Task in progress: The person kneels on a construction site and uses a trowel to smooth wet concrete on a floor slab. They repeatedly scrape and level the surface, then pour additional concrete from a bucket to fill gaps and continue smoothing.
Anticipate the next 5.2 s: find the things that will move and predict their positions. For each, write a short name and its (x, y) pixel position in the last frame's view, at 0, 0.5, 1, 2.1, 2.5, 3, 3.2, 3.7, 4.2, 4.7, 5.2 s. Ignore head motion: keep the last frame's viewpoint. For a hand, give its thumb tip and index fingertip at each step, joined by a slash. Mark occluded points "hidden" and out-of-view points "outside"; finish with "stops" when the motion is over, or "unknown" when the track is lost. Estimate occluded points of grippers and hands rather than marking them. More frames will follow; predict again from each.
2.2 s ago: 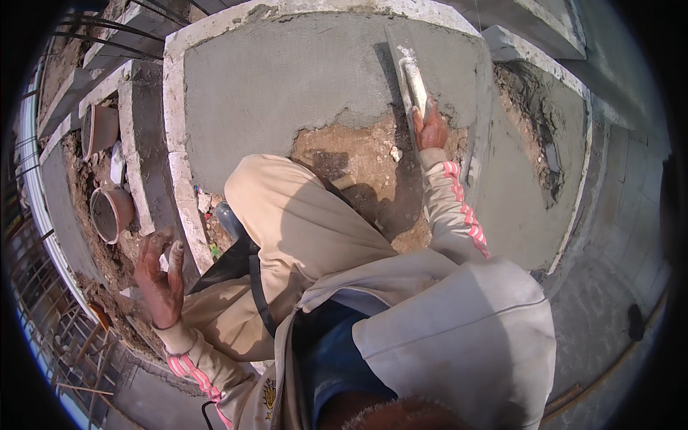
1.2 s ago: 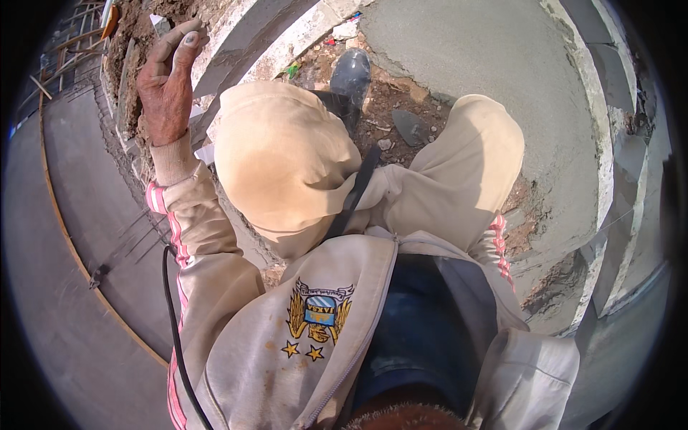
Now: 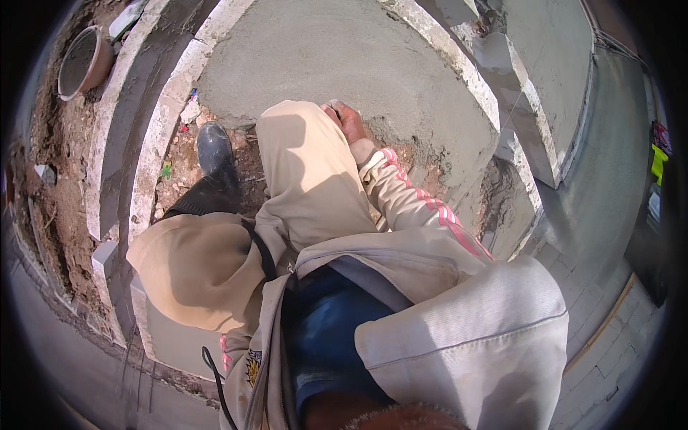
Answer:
long rectangular float with white handle: hidden (411, 258) (411, 258) (411, 258) (411, 258) (411, 258) (438, 223) (483, 184) (460, 146) (479, 154) (466, 134)
claw hammer: hidden (22, 215) (470, 123) (431, 138) (420, 141) (367, 192) stops
right hand: (323, 108)/(325, 111) (123, 248)/(95, 136) (432, 143)/(434, 150) (407, 157)/(410, 162) (402, 163)/(405, 166) (371, 209)/(384, 210) (379, 221)/(394, 224) (437, 162)/(438, 169) (402, 135)/(413, 132) (425, 149)/(436, 149) (435, 131)/(441, 138)

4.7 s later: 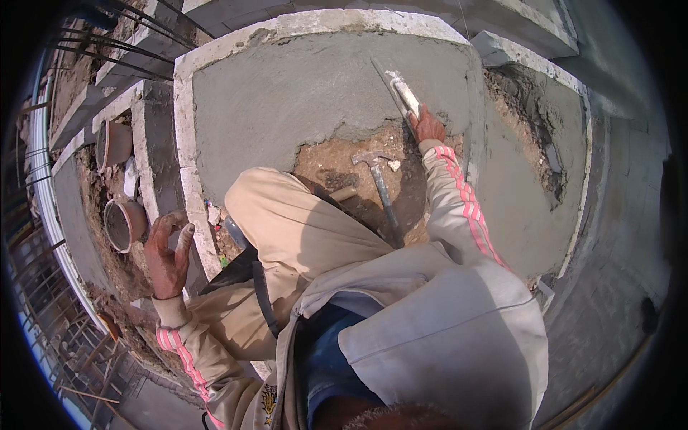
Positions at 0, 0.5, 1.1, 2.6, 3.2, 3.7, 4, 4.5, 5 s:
long rectangular float with white handle: (400, 95) (382, 86) (247, 111) (203, 151) (194, 177) (253, 160) (238, 134) (173, 144) (176, 89)
left hand: (189, 228)/(179, 217) (187, 240)/(175, 231) (195, 254)/(181, 238) (193, 277)/(173, 262) (192, 283)/(172, 268) (203, 372)/(199, 372) (331, 382)/(334, 384) outside/(338, 429) (278, 369)/(269, 370)
right hand: (409, 115)/(421, 107) (406, 93)/(420, 93) (288, 112)/(296, 97) (271, 124)/(272, 108) (253, 144)/(254, 130) (305, 110)/(304, 94) (261, 98)/(250, 80) (194, 111)/(182, 99) (207, 59)/(203, 50)

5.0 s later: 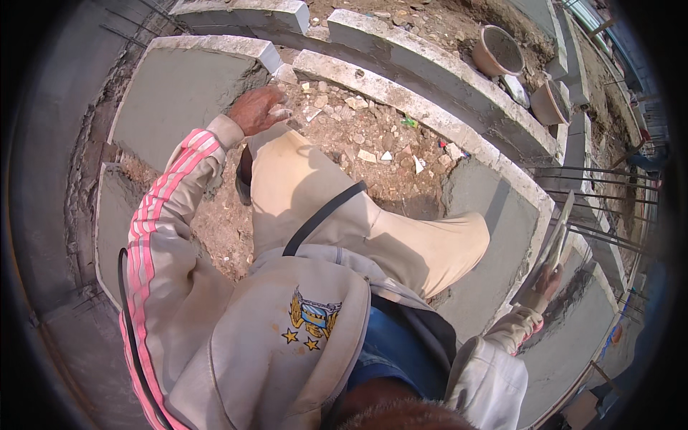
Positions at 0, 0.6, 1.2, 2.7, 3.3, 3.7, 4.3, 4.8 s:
long rectangular float with white handle: (556, 245) (421, 122) (330, 182) (236, 175) (217, 163) (239, 170) (232, 105) (177, 18)
claw hammer: (393, 301) (393, 301) (393, 301) (402, 246) (317, 207) (317, 207) (317, 207) hidden
pointed trowel with wooden handle: (413, 261) (413, 261) (413, 261) (413, 261) (415, 244) (415, 246) (254, 134) (211, 56)
left hand: (284, 119)/(283, 100) (270, 153)/(268, 142) (271, 208)/(277, 212) (204, 174)/(212, 189) (189, 168)/(199, 179) (211, 174)/(219, 183) (211, 101)/(217, 112) (161, 37)/(164, 42)
right hand: (548, 263)/(553, 260) (432, 133)/(422, 133) (324, 186)/(319, 181) (378, 270)/(390, 275) (398, 263)/(409, 267) (397, 262)/(412, 266) (227, 201)/(253, 198) (165, 131)/(211, 116)

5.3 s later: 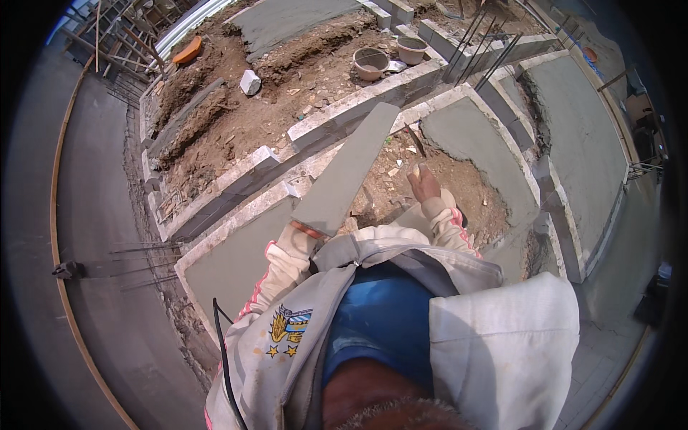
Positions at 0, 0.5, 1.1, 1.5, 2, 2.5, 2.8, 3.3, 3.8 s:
long rectangular float with white handle: (346, 170) (338, 155) (331, 173) (327, 154) (347, 163) (335, 175) (328, 171) (322, 191) (283, 240)
pointed trowel with wooden handle: (416, 148) (365, 161) (382, 163) (382, 151) (396, 163) (415, 129) (409, 117) (471, 186) (464, 272)
left hand: (324, 183)/(340, 177) (320, 171)/(316, 146) (304, 213)/(298, 186) (313, 195)/(303, 170) (314, 210)/(313, 182) (300, 218)/(294, 192) (289, 214)/(286, 187) (298, 222)/(293, 203) (278, 258)/(268, 247)
right hand: (410, 175)/(418, 169) (388, 187)/(392, 173) (393, 192)/(398, 177) (385, 187)/(385, 181) (397, 187)/(404, 175) (413, 158)/(410, 163) (409, 161)/(413, 152) (460, 212)/(471, 206) (460, 292)/(464, 290)

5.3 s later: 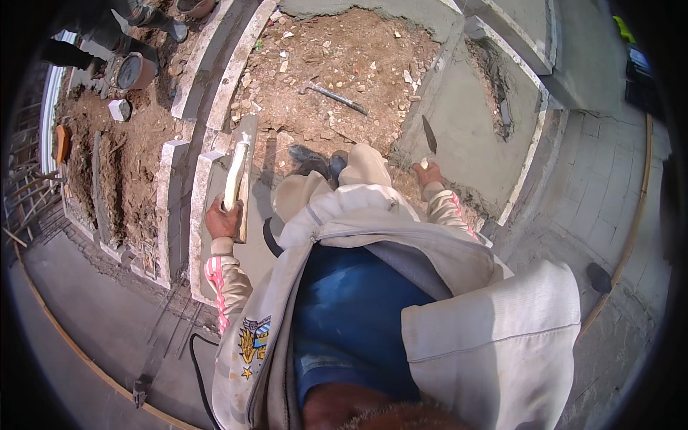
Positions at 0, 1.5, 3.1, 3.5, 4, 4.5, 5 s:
long rectangular float with white handle: (240, 175) (419, 166) (204, 93) (187, 145) (182, 184) (187, 184) (175, 200)
pointed trowel with wooden handle: (429, 142) hidden (223, 96) (246, 102) (329, 158) (368, 166) (358, 166)
left hand: (235, 208)/(222, 200) (185, 153)/(179, 137) (243, 114)/(251, 113) (204, 146)/(210, 150) (190, 195)/(191, 200) (198, 195)/(199, 200) (183, 203)/(185, 209)
right hand: (408, 163)/(418, 161) (419, 151)/(420, 150) (252, 125)/(251, 106) (257, 128)/(260, 117) (325, 181)/(338, 168) (360, 195)/(376, 185) (346, 194)/(366, 186)

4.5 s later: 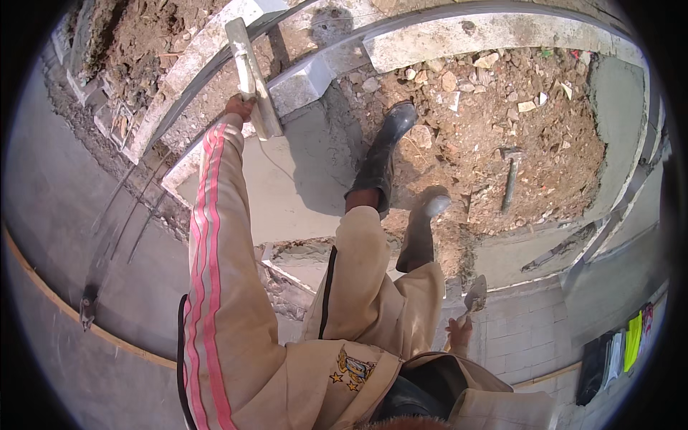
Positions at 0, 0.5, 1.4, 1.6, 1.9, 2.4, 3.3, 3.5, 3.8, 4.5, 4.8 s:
long rectangular float with white handle: (252, 81) (213, 91) (237, 92) (237, 92) (237, 92) (237, 92) (237, 92) (237, 92) (237, 92) (237, 92) hidden
pointed trowel with wooden handle: (474, 299) (467, 284) (453, 308) (497, 272) (529, 234) (505, 233) (452, 259) (453, 282) (445, 294) (469, 292) (524, 280)
pinkish bucket of wet concrete: outside outside outside outside outside outside outside outside outside (513, 37) (523, 281)
left hand: (256, 99)/(250, 102) (222, 93)/(218, 98) (414, 155)/(414, 136) (377, 191)/(380, 177) (375, 243)/(375, 229) (382, 240)/(376, 220) outside outside outside (471, 7)/(420, 11) (487, 279)/(473, 259)
right hand: (452, 320)/(463, 315) (445, 308)/(457, 304) (437, 319)/(444, 317) (482, 282)/(488, 281) (516, 239)/(519, 241) (490, 238)/(492, 238) (432, 274)/(442, 271) (436, 293)/(445, 290) (426, 308)/(436, 305) (444, 300)/(450, 299) (492, 305)/(506, 296)

